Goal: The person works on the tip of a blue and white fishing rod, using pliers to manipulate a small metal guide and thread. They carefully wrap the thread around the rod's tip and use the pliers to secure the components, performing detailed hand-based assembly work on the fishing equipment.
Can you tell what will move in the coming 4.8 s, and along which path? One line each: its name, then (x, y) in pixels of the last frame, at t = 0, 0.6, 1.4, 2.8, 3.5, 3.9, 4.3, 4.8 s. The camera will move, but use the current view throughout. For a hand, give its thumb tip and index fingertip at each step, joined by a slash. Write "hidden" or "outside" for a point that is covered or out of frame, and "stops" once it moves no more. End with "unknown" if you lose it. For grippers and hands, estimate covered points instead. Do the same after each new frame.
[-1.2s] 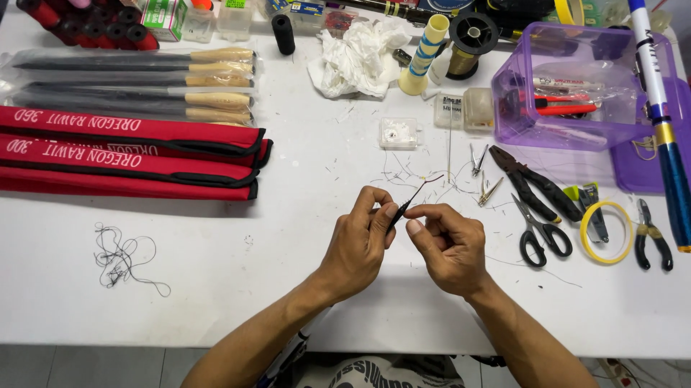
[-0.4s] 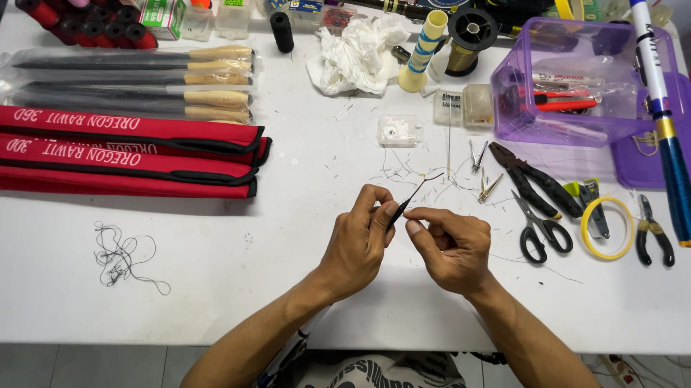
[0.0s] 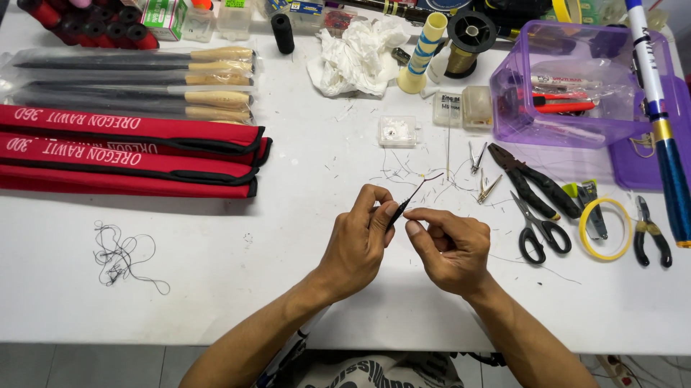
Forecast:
blue and white fishing rod with black tip: (397, 213) (398, 212) (397, 215) (401, 218) (410, 203) (404, 202) (408, 202) (409, 205)
left hand: (391, 205)/(395, 215) (391, 204)/(395, 215) (389, 205)/(393, 215) (398, 206)/(401, 214) (401, 221)/(411, 206) (403, 216)/(406, 196) (401, 213)/(411, 199) (405, 218)/(410, 203)
right hand: (411, 224)/(406, 218) (413, 223)/(407, 215) (413, 225)/(409, 223) (412, 217)/(404, 217) (416, 207)/(410, 207) (429, 210)/(425, 211) (431, 219)/(427, 220) (432, 221)/(428, 220)

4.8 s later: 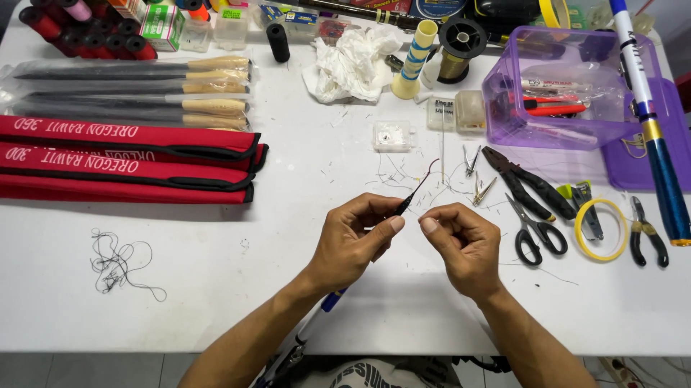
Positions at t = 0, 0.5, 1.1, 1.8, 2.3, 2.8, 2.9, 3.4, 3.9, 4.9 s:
left hand: (399, 220)/(405, 205) (396, 218)/(408, 207) (399, 221)/(410, 206) (402, 226)/(403, 206) (400, 219)/(412, 214) (399, 217)/(416, 215) (398, 217)/(416, 218) (403, 224)/(411, 217) (401, 218)/(412, 216) (402, 221)/(406, 215)

